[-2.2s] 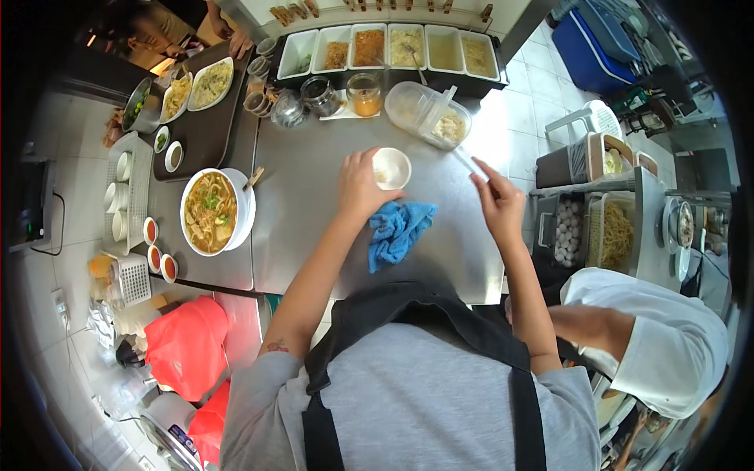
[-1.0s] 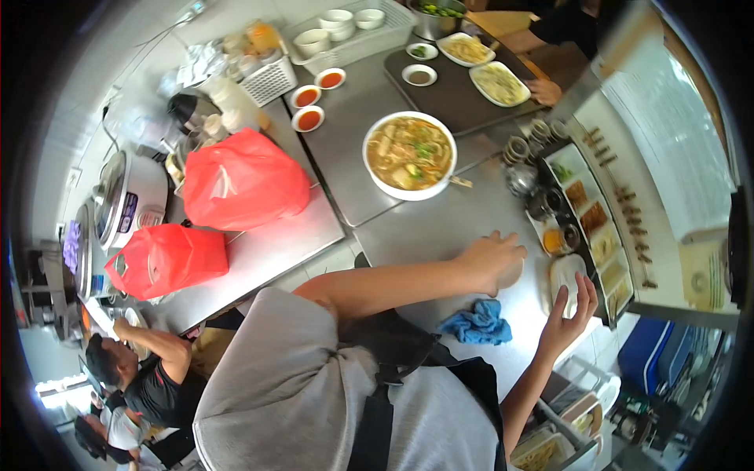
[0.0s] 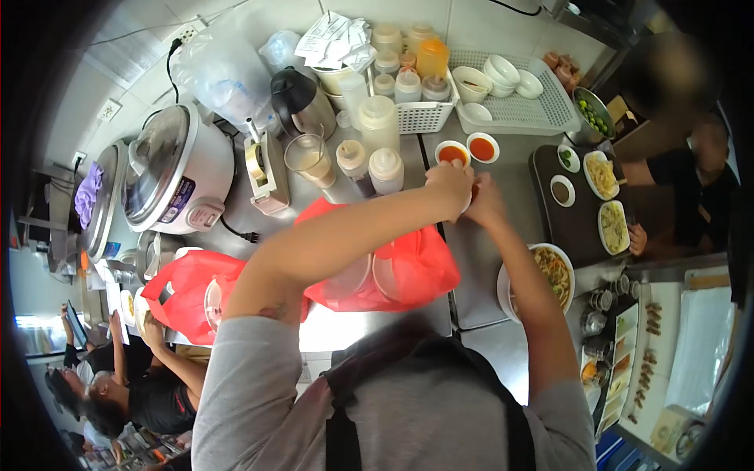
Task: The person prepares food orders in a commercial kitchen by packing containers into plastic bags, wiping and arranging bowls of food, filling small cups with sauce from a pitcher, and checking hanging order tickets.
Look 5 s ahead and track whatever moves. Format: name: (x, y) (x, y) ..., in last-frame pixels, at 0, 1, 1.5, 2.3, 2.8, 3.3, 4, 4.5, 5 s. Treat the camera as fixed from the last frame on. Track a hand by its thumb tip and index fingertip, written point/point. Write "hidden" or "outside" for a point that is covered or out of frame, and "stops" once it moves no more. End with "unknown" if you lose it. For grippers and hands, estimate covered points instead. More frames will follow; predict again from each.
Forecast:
small white sauce cup: (461, 198) (456, 198) (456, 198) (456, 198) (503, 162) (499, 172) (499, 190) (503, 187) (516, 171)
steel pitcher with black top: (302, 102) (282, 102) (279, 99) (567, 234) (582, 204) (561, 201) (564, 212) (566, 215) (569, 209)
white cup of red sauce: (472, 195) hidden hidden (501, 191) stops
left hand: (448, 216)/(460, 176) (434, 294)/(440, 253) (425, 299)/(433, 261) (446, 185)/(441, 183) (490, 148)/(484, 155) (490, 155)/(489, 163) (493, 170)/(489, 180) (498, 167)/(492, 175) (507, 148)/(504, 157)
right hand: (459, 197)/(474, 181) (263, 98)/(278, 123) (281, 56)/(296, 88) (692, 246)/(640, 322) (623, 179)/(621, 231) (551, 170)/(583, 201) (536, 181)/(577, 205) (545, 185)/(581, 213) (589, 175)/(605, 216)

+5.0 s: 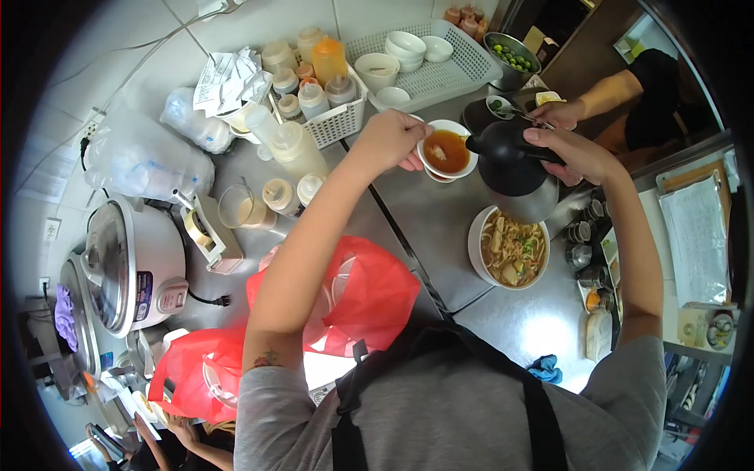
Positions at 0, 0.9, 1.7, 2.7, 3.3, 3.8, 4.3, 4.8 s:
small white sauce cup: (447, 150) (430, 142) (402, 187) stops
steel pitcher with black top: (515, 170) (508, 179) (565, 205) (172, 146) (217, 160) (219, 155) (212, 154) (212, 154)
left hand: (428, 130)/(430, 139) (413, 124)/(411, 131) (392, 173)/(394, 176) (236, 378)/(230, 368) (225, 352)/(218, 357) (211, 363)/(212, 344) (222, 298)/(323, 285) unknown
right hand: (525, 129)/(556, 164) (577, 146)/(578, 207) (687, 212)/(644, 271) (132, 150)/(156, 141) (186, 154)/(203, 148) (204, 153)/(218, 143) unknown

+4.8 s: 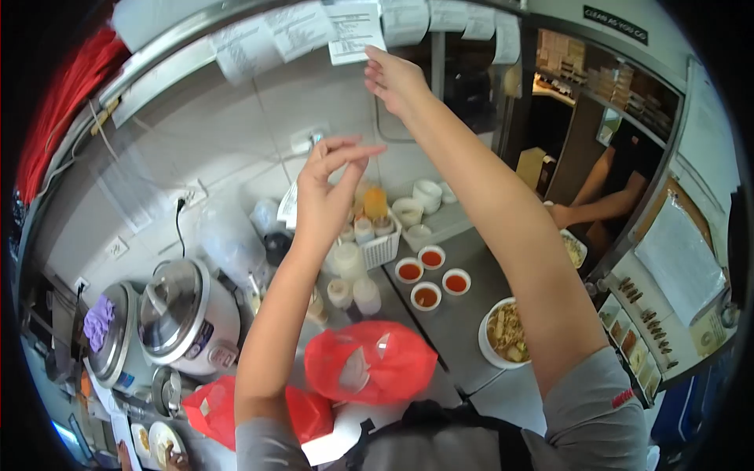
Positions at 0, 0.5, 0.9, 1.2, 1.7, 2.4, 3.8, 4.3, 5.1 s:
paper order ticket: (356, 32) (275, 238) hidden hidden hidden hidden hidden hidden hidden
bowl of meat soup on saucer: hidden hidden (586, 468) (586, 468) (586, 468) (585, 467) (583, 457) (582, 440) (578, 393)
bowl of noodles on saucer: (508, 333) (508, 333) (508, 333) (508, 333) (508, 333) (508, 333) (502, 330) (475, 338) (486, 342)
blue cloth: (563, 439) (563, 439) (563, 439) (563, 439) (563, 439) (574, 438) (539, 423) stops
left hand: (363, 163)/(375, 148) (277, 247)/(268, 232) (286, 168)/(284, 165) (298, 173)/(296, 174) (324, 188)/(315, 176) (585, 437)/(588, 430) (481, 348)/(473, 341) (452, 360)/(448, 353) (574, 364)/(570, 369)
right hand: (365, 49)/(368, 56) (397, 362)/(390, 348) (437, 421)/(436, 409) (534, 450)/(554, 447) outside outside (604, 468)/(599, 461) (607, 450)/(599, 446) (605, 405)/(596, 402)

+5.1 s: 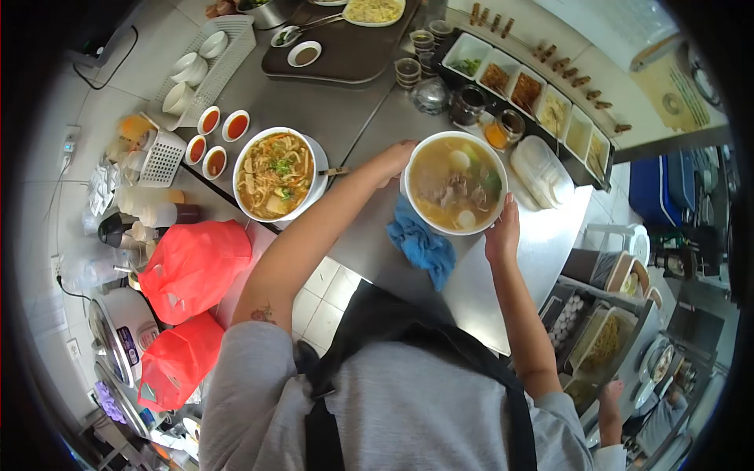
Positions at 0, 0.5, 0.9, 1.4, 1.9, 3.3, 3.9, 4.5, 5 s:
bowl of meat soup on saucer: (455, 184) (395, 131) (337, 83) (319, 79) (320, 87) stops
small metal spoon: hidden hidden hidden hidden (459, 55) (474, 56) hidden hidden hidden
left hand: (422, 145)/(428, 152) (361, 93)/(371, 97) (306, 58)/(316, 60) (292, 60)/(302, 60) (288, 65)/(299, 68) (257, 71)/(262, 62) (267, 100)/(273, 98) (288, 106)/(295, 111) (284, 107)/(293, 110)
right hand: (512, 195)/(501, 189) (453, 140)/(447, 138) (387, 81)/(387, 82) (364, 74)/(363, 76) (458, 47)/(470, 54) (492, 66)/(487, 71) (409, 38)/(409, 40) (590, 158)/(607, 153) (613, 158)/(617, 161)

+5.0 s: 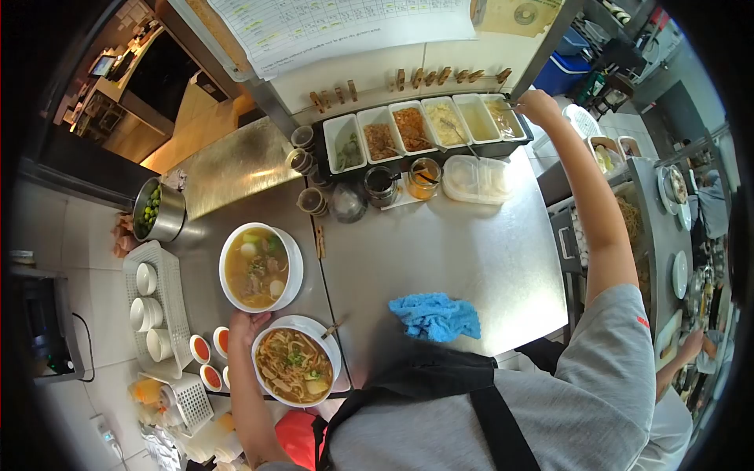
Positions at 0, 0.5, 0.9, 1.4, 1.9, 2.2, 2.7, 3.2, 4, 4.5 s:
metal tongs: (511, 105) (520, 97) (458, 104) (260, 240) (256, 267) (275, 251) (238, 248) (240, 249) (515, 102) hidden
left hand: (248, 301)/(257, 297) (248, 301)/(255, 297) (247, 297)/(255, 295) (228, 282)/(213, 282) (245, 283)/(238, 283) (302, 325)/(295, 325) (450, 336)/(443, 337) (443, 340)/(440, 340) (412, 367)/(406, 363) unknown
right hand: (516, 109)/(520, 106) (533, 103)/(533, 104) (481, 117)/(478, 111) (281, 239)/(280, 243) (274, 264)/(277, 269) (294, 252)/(297, 236) (261, 245)/(250, 235) (240, 236)/(238, 230) (521, 105)/(527, 102) (491, 109)/(492, 99)

